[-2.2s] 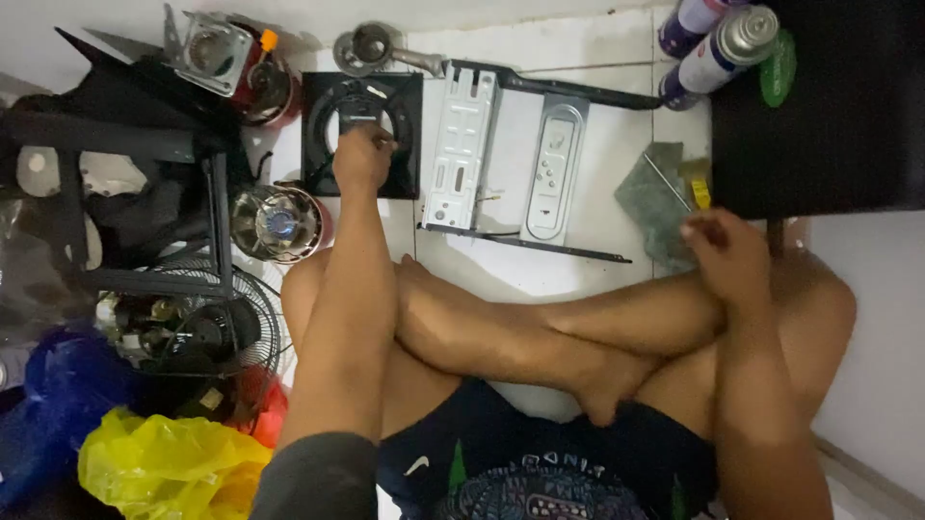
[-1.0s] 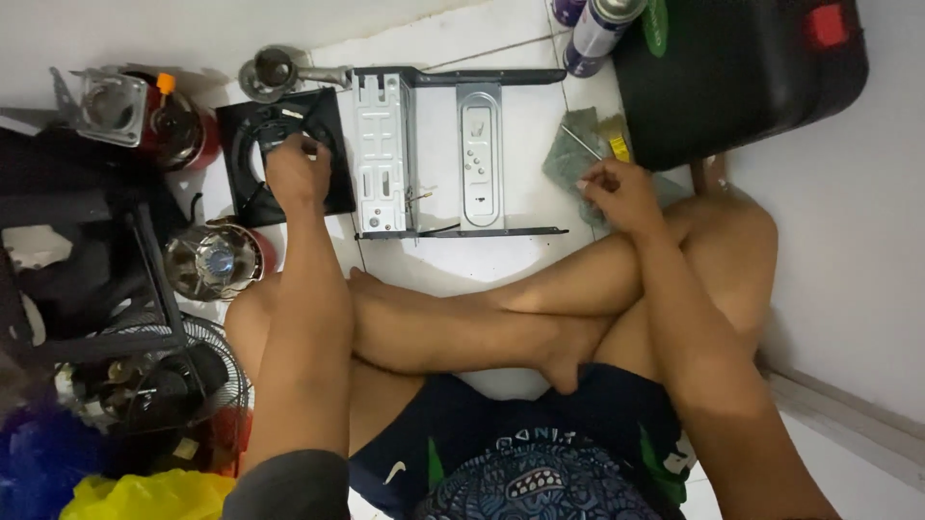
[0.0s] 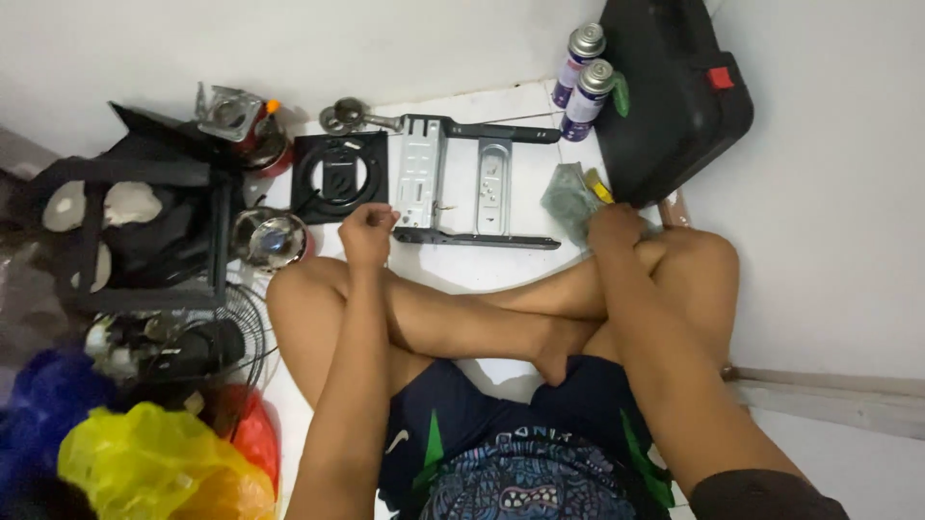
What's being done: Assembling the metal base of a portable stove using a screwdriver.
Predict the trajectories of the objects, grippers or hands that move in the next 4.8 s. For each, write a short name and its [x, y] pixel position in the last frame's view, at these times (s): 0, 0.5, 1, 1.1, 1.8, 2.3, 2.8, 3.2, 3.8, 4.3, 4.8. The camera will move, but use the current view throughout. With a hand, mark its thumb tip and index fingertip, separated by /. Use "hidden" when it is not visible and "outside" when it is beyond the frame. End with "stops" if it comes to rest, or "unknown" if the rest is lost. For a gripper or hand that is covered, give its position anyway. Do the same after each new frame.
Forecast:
red-handled screwdriver: [597, 197] [599, 205] [601, 225] [591, 219] [558, 185] [560, 181] [563, 179] [563, 180] [562, 178] [555, 173] [556, 173]
left hand: [395, 216]/[388, 212] [418, 227]/[421, 223] [502, 219]/[502, 222] [502, 217]/[504, 219] [488, 193]/[481, 176] [483, 186]/[476, 174] stops
right hand: [606, 215]/[612, 218] [623, 185]/[626, 194] [634, 185]/[625, 195] [632, 187]/[623, 195] [617, 172]/[597, 177] [620, 168]/[601, 174] [623, 167]/[603, 171] [625, 168]/[605, 172] [622, 168]/[605, 172] [588, 169]/[602, 162] [587, 168]/[611, 161]

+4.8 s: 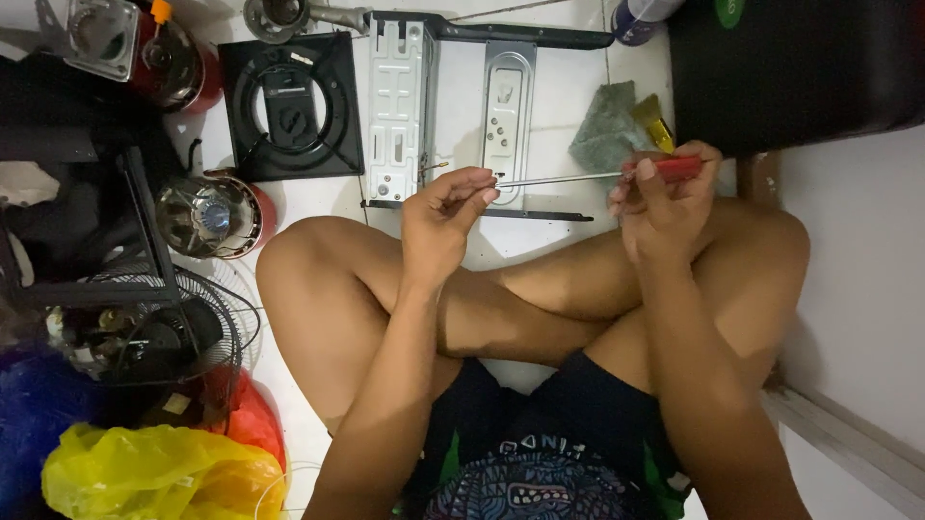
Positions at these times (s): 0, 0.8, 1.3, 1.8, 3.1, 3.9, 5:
red-handled screwdriver: [601, 175] [598, 177] [597, 175] [621, 160] [621, 153] [625, 157] [622, 163]
small screw: [496, 185] [493, 187] [495, 183] [515, 160] [520, 158] [522, 172] [522, 181]
left hand: [495, 194]/[488, 173] [488, 190]/[491, 183] [494, 193]/[490, 180] [477, 177]/[474, 154] [500, 172]/[484, 161] [497, 170]/[485, 162] [494, 169]/[484, 150]
right hand: [646, 160]/[682, 150] [639, 165]/[677, 155] [638, 164]/[674, 155] [673, 147]/[705, 142] [663, 137]/[701, 127] [656, 140]/[705, 129] [653, 144]/[694, 131]

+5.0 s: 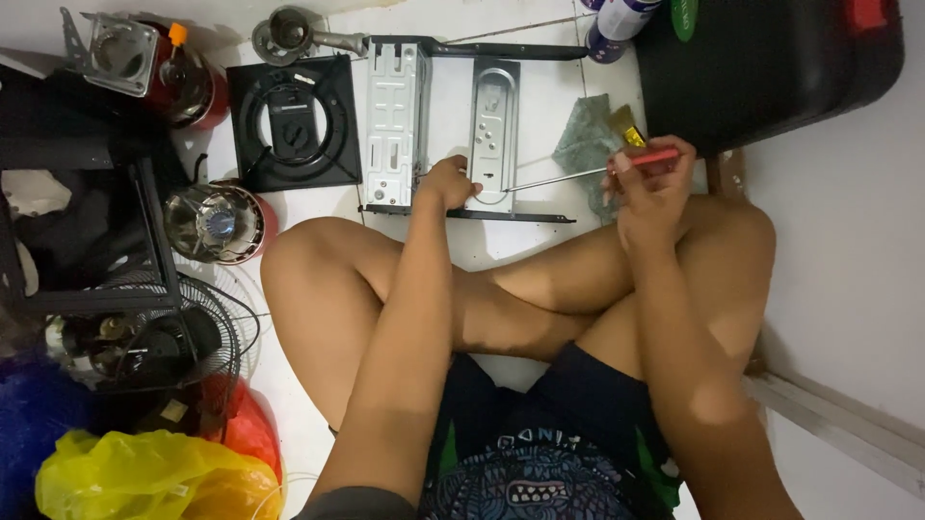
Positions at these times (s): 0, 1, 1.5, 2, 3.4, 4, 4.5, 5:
red-handled screwdriver: [594, 172] [591, 173] [598, 170] [605, 170] [601, 188] [573, 199] [558, 205] [555, 206]
left hand: [477, 186]/[467, 169] [475, 167]/[469, 164] stops
right hand: [620, 154]/[656, 142] [615, 155]/[647, 142] [624, 149]/[655, 140] [629, 150]/[663, 143] [603, 173]/[646, 159] [564, 195]/[602, 176] [547, 202]/[579, 182] [545, 205]/[575, 184]

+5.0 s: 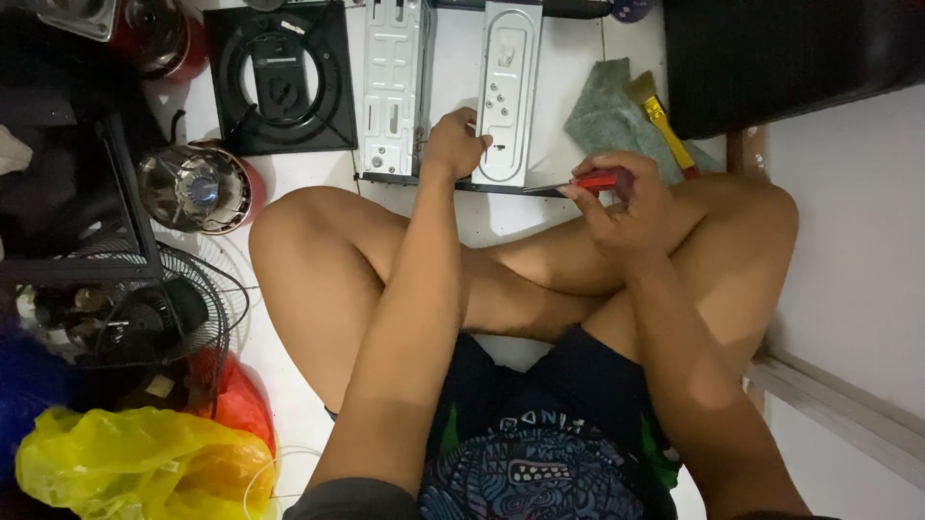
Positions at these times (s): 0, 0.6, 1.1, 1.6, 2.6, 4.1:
red-handled screwdriver: [574, 185] [563, 190] [547, 197] [532, 197] stops
right hand: [563, 184]/[598, 162] [554, 193]/[587, 162] [554, 201]/[541, 172] [525, 191]/[567, 196] [561, 198]/[568, 196] [557, 182]/[560, 183]

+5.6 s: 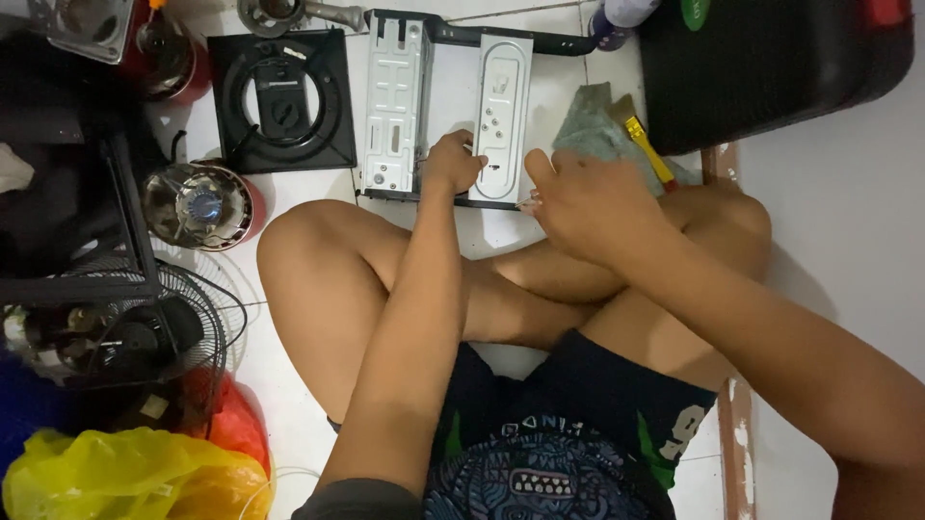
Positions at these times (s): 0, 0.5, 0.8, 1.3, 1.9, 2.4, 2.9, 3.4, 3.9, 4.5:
right hand: [537, 196]/[551, 183] [532, 189]/[558, 187] [537, 195]/[546, 185] [547, 205]/[556, 203] [547, 207]/[546, 206] [542, 196]/[564, 201] [565, 198]/[576, 204] [562, 210]/[564, 199] [538, 215]/[549, 191] [571, 233]/[561, 209]

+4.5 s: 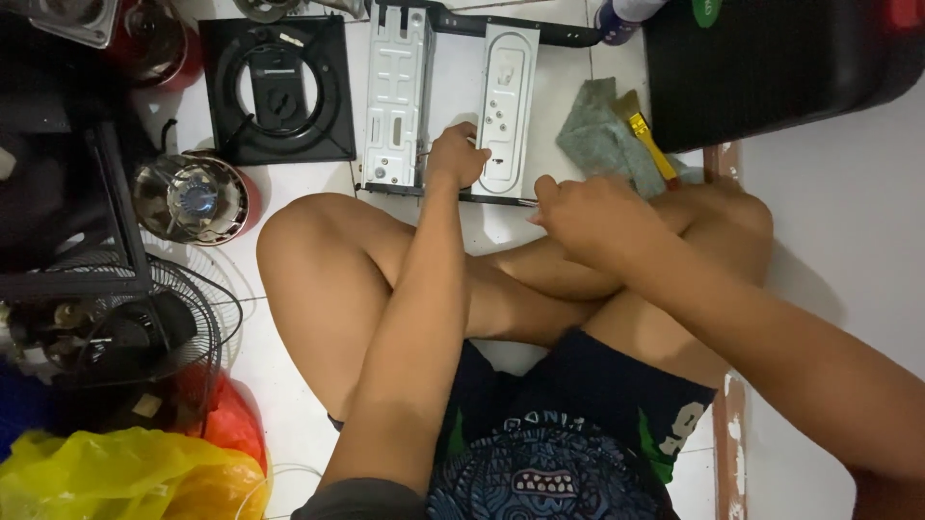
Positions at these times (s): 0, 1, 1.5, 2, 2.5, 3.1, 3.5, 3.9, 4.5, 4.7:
red-handled screwdriver: [536, 204] [535, 199] [533, 196] hidden hidden [551, 197] [621, 183] [613, 189] [618, 179] [621, 176]
left hand: [492, 147]/[477, 140] [488, 148]/[478, 141] [487, 149]/[478, 142] [483, 150]/[475, 142] [485, 148]/[474, 142] [479, 153]/[473, 141] [481, 148]/[474, 141] [474, 152]/[465, 144] [472, 126]/[458, 118] [376, 18]/[377, 6]
right hand: [572, 231]/[562, 207] [551, 200]/[557, 192] [540, 195]/[557, 188] [533, 197]/[557, 189] [554, 209]/[551, 198] [560, 186]/[579, 187] [644, 177]/[645, 187] [633, 182]/[636, 190] [638, 174]/[641, 180] [644, 170]/[643, 178]

